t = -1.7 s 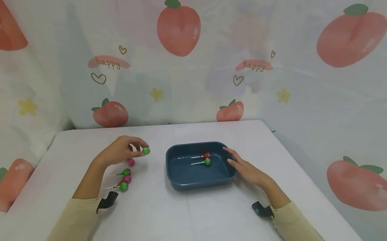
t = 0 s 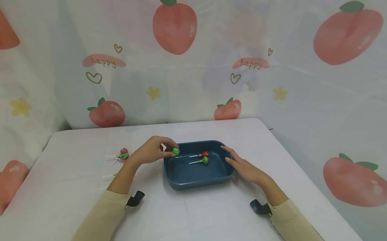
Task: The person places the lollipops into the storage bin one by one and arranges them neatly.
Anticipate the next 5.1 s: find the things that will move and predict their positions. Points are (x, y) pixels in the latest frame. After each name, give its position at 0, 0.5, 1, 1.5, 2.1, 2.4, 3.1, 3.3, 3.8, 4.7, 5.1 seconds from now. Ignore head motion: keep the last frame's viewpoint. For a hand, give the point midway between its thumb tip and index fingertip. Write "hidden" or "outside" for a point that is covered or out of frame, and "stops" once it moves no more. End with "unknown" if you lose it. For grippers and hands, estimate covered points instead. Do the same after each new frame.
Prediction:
green lollipop: (175, 151) (186, 153) (194, 154) (202, 157) (207, 162) (206, 161) (206, 161) (206, 162) (206, 165) stops
left hand: (184, 152) (194, 153) (202, 154) (209, 157) (215, 162) stops

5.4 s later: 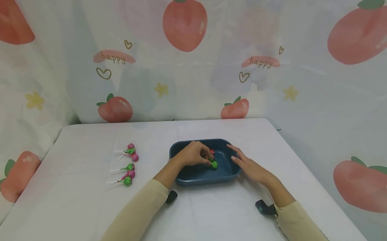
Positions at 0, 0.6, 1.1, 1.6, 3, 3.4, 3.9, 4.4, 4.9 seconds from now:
left hand: (218, 162) (215, 163) (216, 162) (218, 160) (199, 162) (186, 157) (164, 158) (148, 161) (140, 164)

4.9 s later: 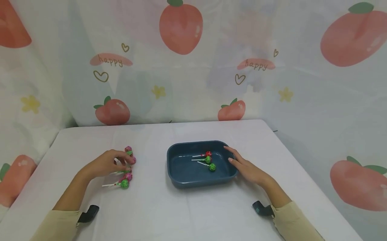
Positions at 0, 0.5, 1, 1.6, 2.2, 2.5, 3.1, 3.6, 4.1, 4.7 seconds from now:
green lollipop: (128, 170) (128, 170) (128, 169) (127, 170) (126, 167) (126, 163) (138, 157) (150, 155) (159, 154) (171, 154)
left hand: (137, 166) (135, 169) (136, 170) (137, 171) (136, 169) (136, 165) (146, 159) (158, 157) (167, 155) (180, 156)

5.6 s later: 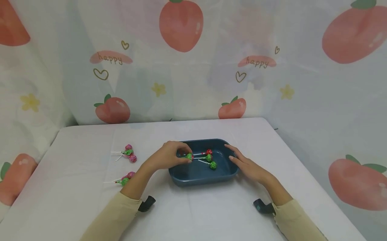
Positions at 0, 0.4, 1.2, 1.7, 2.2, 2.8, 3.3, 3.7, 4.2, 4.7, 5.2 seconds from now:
green lollipop: (189, 157) (198, 159) (215, 163) (216, 167) (212, 166) (211, 167) stops
left hand: (198, 158) (207, 160) (225, 165) (225, 168) (221, 167) (220, 168) (220, 167) (220, 166) (211, 163) (206, 160) (195, 159)

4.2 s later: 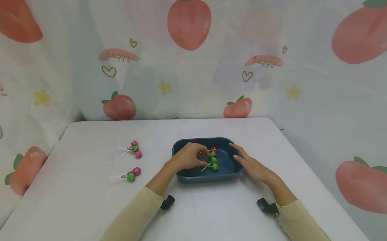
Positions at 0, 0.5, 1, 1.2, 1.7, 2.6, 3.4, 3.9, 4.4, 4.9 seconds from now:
pink lollipop: (138, 154) (138, 154) (138, 154) (138, 154) (138, 154) (138, 154) (138, 154) (138, 155) (140, 152) (147, 147)
left hand: (215, 162) (210, 158) (199, 157) (197, 156) (182, 145) (155, 146) (146, 154) (147, 155) (148, 153) (156, 148)

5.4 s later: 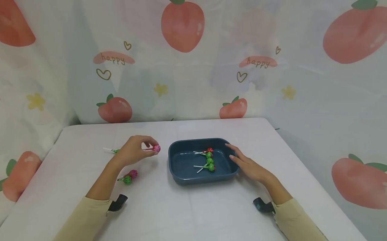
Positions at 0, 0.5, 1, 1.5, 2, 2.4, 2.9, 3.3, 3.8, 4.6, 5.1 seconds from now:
pink lollipop: (155, 149) (170, 149) (181, 149) (190, 153) (203, 159) (212, 164) (215, 167) (214, 167) (214, 168) (214, 170) (215, 173)
left hand: (165, 150) (179, 150) (190, 151) (199, 154) (212, 159) (220, 164) (223, 168) stops

